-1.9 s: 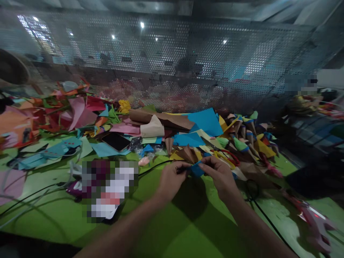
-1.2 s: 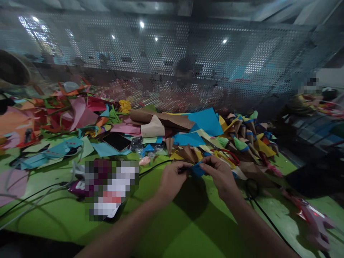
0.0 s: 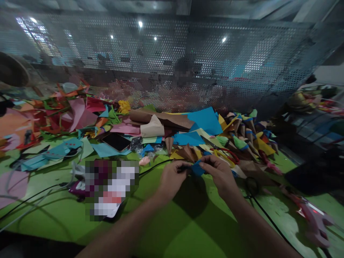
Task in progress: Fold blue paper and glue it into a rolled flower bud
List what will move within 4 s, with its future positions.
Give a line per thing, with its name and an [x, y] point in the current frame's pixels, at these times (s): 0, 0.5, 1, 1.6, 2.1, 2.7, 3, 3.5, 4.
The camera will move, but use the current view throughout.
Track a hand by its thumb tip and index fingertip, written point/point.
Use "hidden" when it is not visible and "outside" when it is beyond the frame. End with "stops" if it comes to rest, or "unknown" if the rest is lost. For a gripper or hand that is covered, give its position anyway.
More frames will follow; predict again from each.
right hand: [199, 163]/[200, 162] [194, 163]/[198, 165] [192, 167]/[193, 167] [193, 167]/[194, 166] [193, 168]/[194, 165] [194, 165]/[196, 163] [195, 165]/[197, 162] [195, 165]/[198, 164] [197, 161]/[196, 161]

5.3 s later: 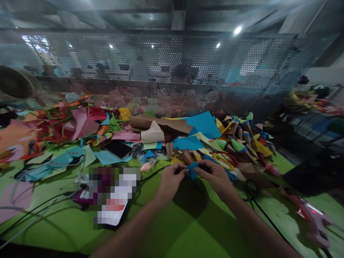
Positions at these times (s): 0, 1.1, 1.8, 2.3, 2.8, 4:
small folded blue paper: [193, 171] [192, 167] [189, 167] [201, 166] [207, 167] [211, 171]
rolled brown paper cone: [169, 150] [169, 150] [169, 150] [169, 150] [170, 148] [181, 162]
left hand: [188, 170]/[189, 171] [188, 168]/[187, 157] [184, 166]/[186, 164] [177, 164]/[179, 160] [173, 154]/[167, 148] [186, 168]/[184, 161]
right hand: [195, 168]/[195, 169] [197, 168]/[198, 166] [198, 166]/[198, 164] [204, 164]/[205, 159] [210, 164]/[207, 160] [211, 158]/[209, 153]

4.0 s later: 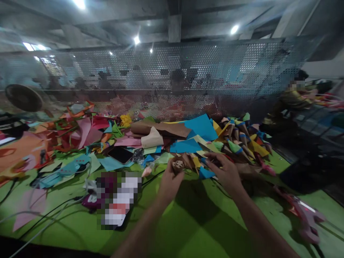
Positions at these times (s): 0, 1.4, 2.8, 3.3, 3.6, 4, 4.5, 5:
small folded blue paper: [206, 173] [191, 177] [193, 174] [192, 176] [191, 174] [185, 170] stops
rolled brown paper cone: [178, 166] [177, 167] [182, 173] [180, 172] [178, 169] [173, 166] [176, 168] [178, 169]
left hand: [183, 172]/[181, 164] [190, 172]/[186, 173] [190, 181]/[188, 176] [192, 180]/[187, 170] [193, 175]/[188, 171] [185, 167]/[180, 168] [188, 171]/[183, 171] [193, 174]/[187, 171]
right hand: [205, 161]/[204, 156] [200, 172]/[194, 166] [192, 175]/[193, 171] [191, 180]/[191, 177] [190, 177]/[192, 173] [193, 172]/[191, 171] [191, 174]/[190, 174] [191, 172]/[194, 170]

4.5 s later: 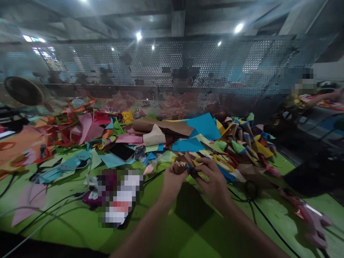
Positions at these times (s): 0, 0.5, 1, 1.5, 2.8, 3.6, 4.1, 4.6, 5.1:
small folded blue paper: [192, 171] [192, 169] [187, 166] [194, 172] [209, 160] [204, 165] [199, 164] [194, 166] [192, 168]
rolled brown paper cone: [180, 167] [182, 168] [174, 164] [182, 169] [194, 173] [195, 174] [194, 173] [192, 173] [190, 176]
left hand: [191, 171]/[186, 170] [197, 173]/[190, 170] [186, 166]/[181, 166] [191, 171]/[186, 170] [202, 178]/[200, 167] [204, 183]/[199, 169] [200, 180]/[199, 168] [197, 178]/[199, 169] [192, 166]/[195, 165]
right hand: [195, 173]/[193, 174] [195, 171]/[198, 169] [197, 172]/[194, 172] [195, 173]/[192, 169] [206, 165]/[208, 162] [201, 169]/[204, 167] [199, 171]/[200, 166] [197, 173]/[194, 169] [196, 174]/[193, 167]

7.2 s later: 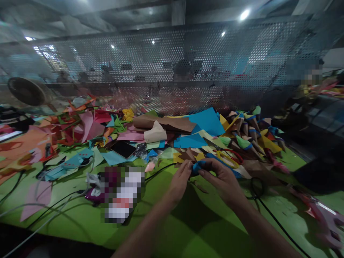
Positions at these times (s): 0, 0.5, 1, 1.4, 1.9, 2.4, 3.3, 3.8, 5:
small folded blue paper: [197, 167] [197, 166] [195, 171] [196, 169] [195, 172] [194, 174] [199, 179] [200, 180] [202, 183]
right hand: [199, 170]/[198, 166] [200, 169]/[199, 167] [200, 173]/[195, 170] [199, 173]/[197, 172] [199, 176]/[193, 168] [203, 174]/[200, 172] [203, 180]/[198, 177] [204, 181]/[198, 177] [213, 182]/[203, 179]

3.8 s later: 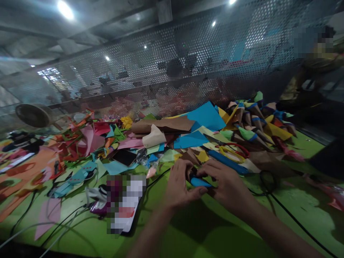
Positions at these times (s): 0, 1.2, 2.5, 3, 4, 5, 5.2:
small folded blue paper: [200, 183] [204, 185] [192, 175] [191, 175] [195, 176] [194, 175] [193, 174]
rolled brown paper cone: [192, 173] [195, 180] [198, 177] [199, 176] [201, 183] [200, 182] [200, 180]
left hand: [207, 186]/[195, 169] [211, 191]/[201, 181] [191, 173]/[198, 171] [200, 183]/[195, 172] [201, 181]/[201, 176] [195, 182]/[197, 176] [196, 181]/[196, 175]
right hand: [205, 182]/[198, 179] [216, 182]/[205, 180] [200, 179]/[198, 181] [202, 180]/[204, 184] [203, 171]/[200, 167] [204, 178]/[199, 177] [203, 177]/[199, 170]

